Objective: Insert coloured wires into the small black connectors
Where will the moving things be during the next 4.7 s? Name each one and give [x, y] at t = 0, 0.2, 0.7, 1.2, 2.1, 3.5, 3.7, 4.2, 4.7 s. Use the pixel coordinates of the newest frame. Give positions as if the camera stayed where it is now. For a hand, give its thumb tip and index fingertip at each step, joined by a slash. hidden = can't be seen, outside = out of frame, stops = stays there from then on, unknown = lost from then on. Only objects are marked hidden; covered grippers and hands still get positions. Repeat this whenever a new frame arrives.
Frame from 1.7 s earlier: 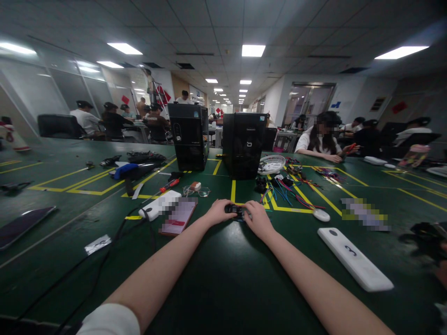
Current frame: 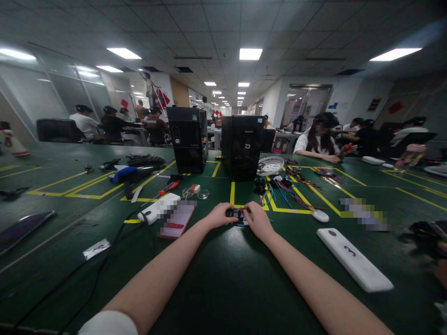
red wire: hidden [260, 213] [269, 215] [269, 216] [268, 218] hidden hidden hidden hidden
right hand: [245, 211]/[244, 211] [236, 221]/[235, 222] [244, 213]/[242, 212] [245, 213]/[243, 213] [246, 212]/[244, 213] [237, 223]/[236, 224] [233, 230]/[230, 225] [244, 235]/[240, 231] [245, 224]/[241, 223]

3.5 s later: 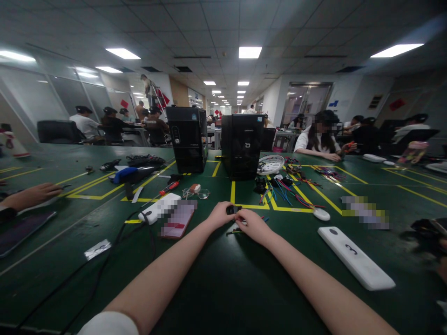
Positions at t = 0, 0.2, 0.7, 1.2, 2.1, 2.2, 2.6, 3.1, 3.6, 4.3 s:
small black connector: [233, 210] [233, 211] [235, 211] [235, 210] [236, 211] [236, 211] [241, 216] [284, 213] [295, 215] [295, 215]
yellow wire: hidden hidden hidden hidden [242, 230] [244, 230] [246, 209] hidden hidden hidden
left hand: [237, 214]/[236, 208] [236, 217]/[236, 208] [239, 216]/[236, 208] [238, 215]/[236, 208] [238, 215]/[236, 207] [238, 215]/[236, 207] [243, 223]/[244, 210] [242, 222]/[245, 209] stops
right hand: [238, 222]/[237, 223] [234, 229]/[230, 225] [245, 235]/[241, 231] [246, 224]/[242, 223] [256, 230]/[253, 228] [259, 226]/[256, 223] [245, 223]/[249, 214] [283, 217]/[290, 217] [303, 204]/[302, 204] [300, 210]/[297, 210]

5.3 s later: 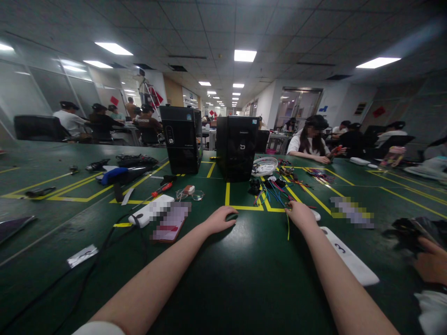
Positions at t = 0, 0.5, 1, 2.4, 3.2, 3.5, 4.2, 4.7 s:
right hand: [287, 209]/[288, 207] [284, 214]/[281, 214] [283, 213]/[279, 214] [294, 207]/[292, 208] [287, 209]/[292, 214] [302, 201]/[300, 203] [302, 209]/[301, 211] [301, 212]/[299, 211]

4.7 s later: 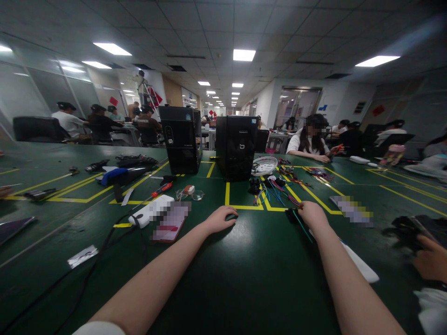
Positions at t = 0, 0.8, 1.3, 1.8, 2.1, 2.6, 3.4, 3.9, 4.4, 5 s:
small black connector: [292, 216] [292, 216] [292, 216] [272, 212] [228, 219] stops
green wire: [302, 227] [302, 227] [302, 227] [278, 225] [261, 223] [263, 225] [265, 225] [264, 220] stops
left hand: [236, 221]/[239, 216] [236, 221]/[239, 217] [236, 221]/[239, 216] [235, 217]/[238, 212] [226, 204]/[230, 204] [228, 207]/[233, 204] [228, 207]/[232, 204] [235, 214]/[237, 215] [236, 228]/[239, 215] [236, 226]/[238, 215]
right hand: [301, 211]/[298, 210] [303, 211]/[299, 210] [300, 214]/[296, 214] [270, 214]/[275, 213] [232, 229]/[229, 214] [234, 228]/[231, 212] [233, 228]/[232, 213] [237, 221]/[233, 217] [237, 220]/[233, 219] [239, 217]/[237, 216]

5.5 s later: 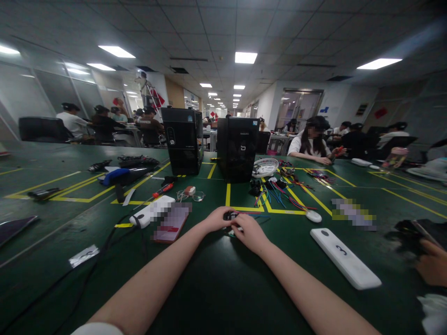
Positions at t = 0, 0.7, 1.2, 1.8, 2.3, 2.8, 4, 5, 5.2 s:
green wire: [263, 221] [236, 237] stops
red wire: [257, 216] hidden hidden [254, 216] hidden hidden [266, 223] stops
left hand: [235, 223]/[237, 213] [236, 227]/[238, 216] [236, 227]/[239, 216] [235, 224]/[237, 215] [237, 224]/[240, 215] [240, 227]/[244, 215] [243, 228]/[246, 217] stops
right hand: [234, 227]/[232, 225] [243, 218]/[242, 219] [243, 218]/[241, 219] [234, 228]/[232, 228] [239, 221]/[234, 212] [242, 218]/[240, 219] stops

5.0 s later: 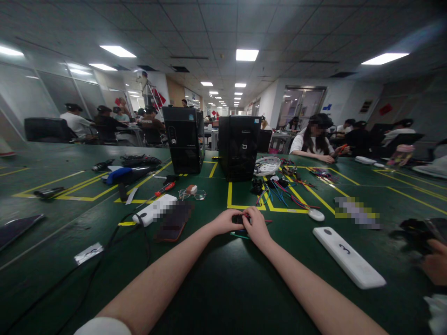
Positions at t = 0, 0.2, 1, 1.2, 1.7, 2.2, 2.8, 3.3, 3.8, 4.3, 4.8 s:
small black connector: [238, 220] [239, 219] [232, 215] [233, 215] [235, 220] [237, 221] [239, 221] [280, 213] [297, 215] stops
left hand: [245, 227]/[247, 218] [244, 227]/[248, 218] [238, 223]/[239, 213] [237, 224]/[239, 207] [235, 211]/[238, 206] [237, 215]/[240, 210] [238, 216]/[241, 208] [238, 211]/[240, 208] [240, 213]/[242, 210] stops
right hand: [245, 217]/[243, 217] [246, 216]/[244, 215] [239, 222]/[236, 222] [234, 231]/[230, 228] [237, 237]/[239, 230] [243, 239]/[241, 235] [239, 226]/[242, 211] [276, 214]/[287, 214] [303, 206]/[303, 207] [303, 210]/[299, 208] [303, 210]/[299, 208]

